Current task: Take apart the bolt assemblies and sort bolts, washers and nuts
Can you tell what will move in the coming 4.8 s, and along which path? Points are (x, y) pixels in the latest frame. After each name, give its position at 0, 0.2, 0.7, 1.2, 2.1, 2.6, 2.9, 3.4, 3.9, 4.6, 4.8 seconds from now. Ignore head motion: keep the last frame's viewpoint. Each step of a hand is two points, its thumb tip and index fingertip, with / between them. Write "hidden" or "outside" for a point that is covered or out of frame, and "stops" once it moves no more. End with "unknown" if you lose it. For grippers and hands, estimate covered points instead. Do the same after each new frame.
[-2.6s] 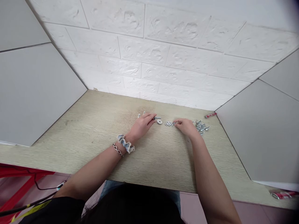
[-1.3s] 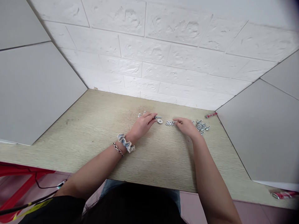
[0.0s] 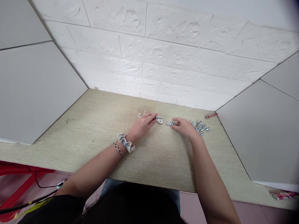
silver bolt: (158, 118) (158, 119) (158, 121) (157, 122) (153, 122) (153, 119) (153, 119) hidden hidden hidden hidden
silver bolt: hidden hidden hidden hidden hidden hidden hidden (189, 117) (159, 120) (158, 122) (158, 123)
flat silver washer: hidden hidden hidden hidden hidden hidden hidden (187, 118) (157, 120) hidden hidden
left hand: (157, 121)/(158, 115) (158, 121)/(159, 116) (160, 125)/(162, 119) (160, 125)/(162, 120) (158, 124)/(158, 124) (151, 125)/(153, 127) (151, 125)/(153, 125) (159, 124)/(160, 116) (160, 123)/(161, 117) (159, 124)/(162, 119) (159, 125)/(162, 121)
right hand: (172, 126)/(172, 120) (171, 120)/(172, 115) (162, 120)/(160, 124) (159, 121)/(156, 120) (159, 120)/(160, 119) (192, 114)/(191, 113) (195, 119)/(194, 120) (190, 116)/(188, 118) (162, 118)/(162, 119) (160, 120)/(159, 127) (160, 123)/(156, 124)

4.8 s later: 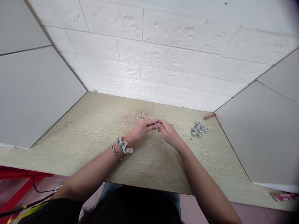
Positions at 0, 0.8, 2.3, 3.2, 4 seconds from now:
right hand: (158, 124)/(155, 126) (159, 124)/(160, 126) (161, 125)/(161, 123) (161, 123)/(162, 128) (163, 121)/(163, 126)

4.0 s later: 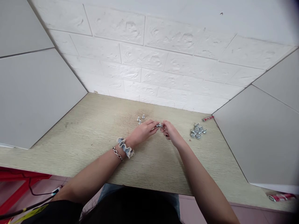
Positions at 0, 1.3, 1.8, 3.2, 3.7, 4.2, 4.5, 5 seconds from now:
silver hex nut: (162, 126) (161, 126) (162, 124) (180, 127) (176, 129) (175, 128) stops
right hand: (163, 122)/(163, 127) (161, 122)/(162, 130) (159, 127)/(162, 124) (180, 128)/(179, 127) (176, 131)/(176, 130) (176, 131)/(176, 130) (175, 131)/(174, 130) (174, 130)/(173, 129)

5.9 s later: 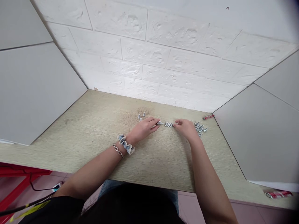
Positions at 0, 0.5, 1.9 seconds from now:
silver bolt: (160, 123) (158, 124) (153, 111)
left hand: (159, 126)/(161, 122) (160, 127)/(162, 122) (154, 114)/(153, 115)
right hand: (175, 124)/(174, 122) (159, 125)/(156, 127) (161, 123)/(161, 124)

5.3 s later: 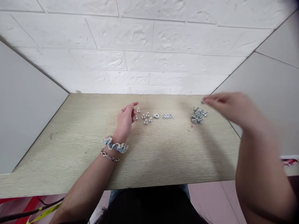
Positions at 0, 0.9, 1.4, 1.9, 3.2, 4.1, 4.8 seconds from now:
silver bolt: (203, 101) (153, 113) (155, 116) stops
flat silver washer: (203, 102) (152, 113) hidden hidden (154, 117) stops
left hand: (135, 105)/(138, 103) (154, 115)/(153, 110) (156, 119)/(157, 114) stops
right hand: (204, 106)/(202, 108) (155, 111)/(154, 112) (157, 112)/(155, 121) (156, 116)/(154, 120) (159, 115)/(158, 115) (160, 113)/(158, 115) (158, 116)/(158, 115)

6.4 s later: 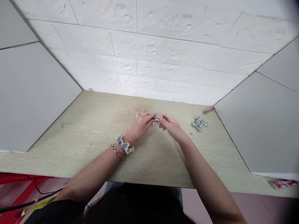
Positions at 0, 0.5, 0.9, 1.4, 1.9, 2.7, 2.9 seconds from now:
silver hex nut: (160, 119) (161, 119) (161, 117) (162, 116) (161, 118) (178, 121) (178, 121)
right hand: (159, 118)/(160, 121) (163, 113)/(160, 123) (159, 118)/(159, 118) (160, 121)/(162, 113) (160, 116)/(161, 124) (179, 123)/(177, 121) (178, 123)/(177, 122)

